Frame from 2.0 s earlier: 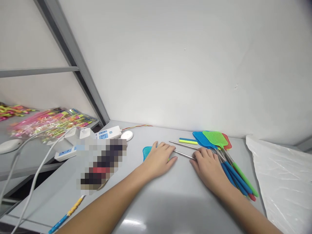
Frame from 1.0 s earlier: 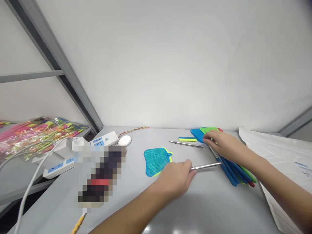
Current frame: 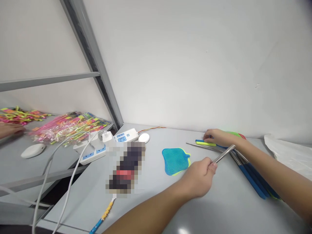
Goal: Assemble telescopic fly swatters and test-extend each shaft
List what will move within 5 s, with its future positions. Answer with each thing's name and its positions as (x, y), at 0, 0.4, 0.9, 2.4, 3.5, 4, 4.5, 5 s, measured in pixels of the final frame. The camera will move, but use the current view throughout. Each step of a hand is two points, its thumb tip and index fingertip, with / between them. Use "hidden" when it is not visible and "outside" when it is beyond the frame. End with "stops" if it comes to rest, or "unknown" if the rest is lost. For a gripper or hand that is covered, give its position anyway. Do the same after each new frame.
telescopic metal shaft: (219, 158) (215, 154) (216, 156) (219, 168) (214, 171) (204, 171) (207, 147) (200, 148)
blue handle grip: (203, 141) (204, 139) (243, 139) (243, 155) (235, 158) (229, 161) (228, 155) (212, 172)
left hand: (215, 163)/(213, 174) (210, 159)/(213, 169) (213, 163)/(214, 168) (217, 166)/(222, 181) (216, 166)/(225, 182) (198, 145)/(218, 164) (192, 140)/(198, 142) (200, 142)/(200, 148)
right hand: (205, 141)/(204, 142) (206, 139)/(207, 140) (246, 132)/(244, 139) (256, 141)/(250, 151) (243, 145)/(238, 155) (237, 148)/(232, 157) (234, 150)/(234, 157) (214, 168)/(208, 179)

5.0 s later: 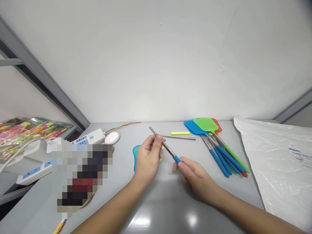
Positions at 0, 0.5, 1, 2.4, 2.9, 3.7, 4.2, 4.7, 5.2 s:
telescopic metal shaft: (164, 144) (166, 146) (172, 149) (206, 135) (212, 137) (204, 150) (199, 144) stops
blue handle grip: (181, 165) (178, 162) (182, 167) (193, 161) (193, 158) (187, 166) (190, 161) stops
telescopic metal shaft: (179, 137) (179, 137) (179, 137) (179, 137) (179, 137) (179, 137) (179, 137) (177, 145) (177, 149)
left hand: (161, 137)/(165, 143) (165, 142)/(170, 148) (170, 145)/(175, 155) (186, 178)/(177, 182) (183, 163)/(184, 163) (184, 159)/(189, 163) (187, 166)/(193, 169) (187, 165)/(191, 170) (187, 168)/(190, 172)
right hand: (179, 163)/(175, 174) (177, 163)/(178, 175) (177, 166)/(180, 182) (203, 134)/(196, 142) (207, 135)/(202, 145) (193, 154)/(191, 163) (190, 149)/(192, 159) (193, 149)/(192, 157) (192, 150)/(189, 159)

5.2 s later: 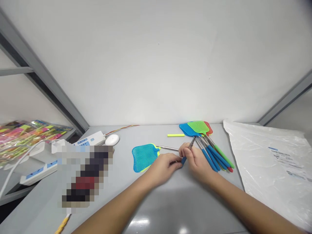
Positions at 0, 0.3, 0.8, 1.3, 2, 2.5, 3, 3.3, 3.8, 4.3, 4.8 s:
telescopic metal shaft: (192, 144) (197, 136) (200, 134) (201, 137) (199, 136) (198, 129) (170, 153) stops
blue handle grip: (184, 159) (184, 157) (188, 159) (187, 155) (190, 162) (195, 145) (186, 156) (186, 155) (187, 152) stops
left hand: (182, 165)/(184, 169) (182, 167)/(182, 167) (185, 174)/(176, 177) (180, 168)/(173, 174) (185, 179)/(178, 183) (171, 153)/(167, 159) (149, 140)/(147, 143) (148, 138)/(146, 142) (147, 135)/(145, 143) (151, 137)/(146, 147) (153, 139)/(148, 148)
right hand: (185, 148)/(183, 156) (192, 140)/(187, 148) (195, 134)/(193, 144) (195, 133)/(195, 144) (195, 135)/(193, 146) (188, 143)/(187, 149) (180, 156)/(182, 158) (181, 156)/(182, 155) (182, 153)/(182, 151) stops

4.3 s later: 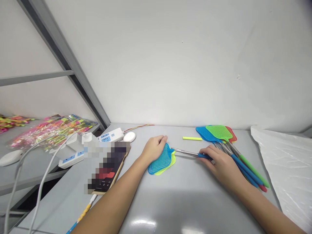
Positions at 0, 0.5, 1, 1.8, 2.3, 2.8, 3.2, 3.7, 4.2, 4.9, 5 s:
telescopic metal shaft: (186, 153) (187, 154) (189, 159) (188, 163) (187, 163) (195, 147) (182, 149) (179, 150) (180, 151) (175, 149) (174, 149)
blue handle grip: (206, 157) (206, 156) (205, 158) (202, 164) (201, 163) (214, 155) (199, 162) (194, 164) (191, 162) (188, 163) (187, 163)
blue mesh swatter head: (160, 161) (160, 162) (160, 169) (157, 171) (155, 172) (164, 133) (157, 130) (157, 128) (159, 128) (154, 128) (154, 128)
left hand: (167, 137)/(162, 147) (169, 139)/(163, 148) (173, 143)/(166, 153) (174, 144)/(165, 156) (176, 146)/(165, 156) unknown
right hand: (201, 158)/(200, 156) (202, 158)/(200, 155) (206, 157)/(205, 158) (202, 166)/(201, 164) (201, 166)/(200, 164) (206, 156)/(206, 155) (196, 163)/(193, 160) (192, 165)/(193, 174) (190, 164)/(189, 173) (187, 165)/(190, 174) (186, 165)/(190, 174)

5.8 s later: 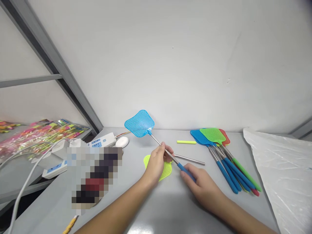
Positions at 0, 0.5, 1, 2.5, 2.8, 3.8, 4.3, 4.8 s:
telescopic metal shaft: (165, 149) (174, 156) (164, 153) (174, 156) (171, 159) (164, 150) (167, 152) (159, 142)
blue handle grip: (187, 172) hidden hidden (227, 212) (234, 219) hidden hidden hidden
blue mesh swatter head: (139, 124) (152, 130) (130, 119) (132, 114) (117, 111) (78, 113) (76, 128) (49, 111)
left hand: (165, 143)/(173, 153) (179, 153)/(183, 164) (152, 133)/(158, 143) (162, 138)/(162, 149) (146, 130)/(149, 140) (169, 148)/(175, 153) (176, 150)/(181, 162) (146, 133)/(154, 139)
right hand: (182, 172)/(185, 180) (183, 170)/(182, 177) (181, 172)/(184, 182) (183, 167)/(186, 178) (184, 173)/(189, 184) (190, 164)/(191, 166) (191, 162)/(190, 163) (203, 157)/(203, 160)

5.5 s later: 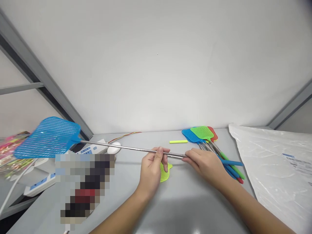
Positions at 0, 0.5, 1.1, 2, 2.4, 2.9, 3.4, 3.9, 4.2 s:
telescopic metal shaft: (156, 152) (151, 149) (134, 148) (116, 150) (110, 140) (116, 143) (120, 144) (122, 145) (123, 145)
blue handle grip: (233, 163) (237, 159) (230, 153) (223, 154) (202, 150) hidden hidden hidden hidden
blue mesh swatter head: (49, 138) (31, 139) (8, 135) hidden hidden (1, 122) (12, 120) outside outside
left hand: (160, 147)/(168, 153) (157, 146)/(164, 149) (158, 146)/(164, 149) (167, 148)/(171, 151) (155, 142)/(158, 145) (154, 143)/(157, 146) (148, 142)/(157, 147) (150, 140)/(153, 153) (152, 141)/(148, 158)
right hand: (186, 158)/(188, 160) (192, 155)/(197, 158) (192, 153)/(195, 155) (190, 154)/(198, 157) (193, 152)/(199, 155) (191, 154)/(194, 156) (189, 155)/(195, 160) (190, 153)/(197, 158) (190, 153)/(197, 158)

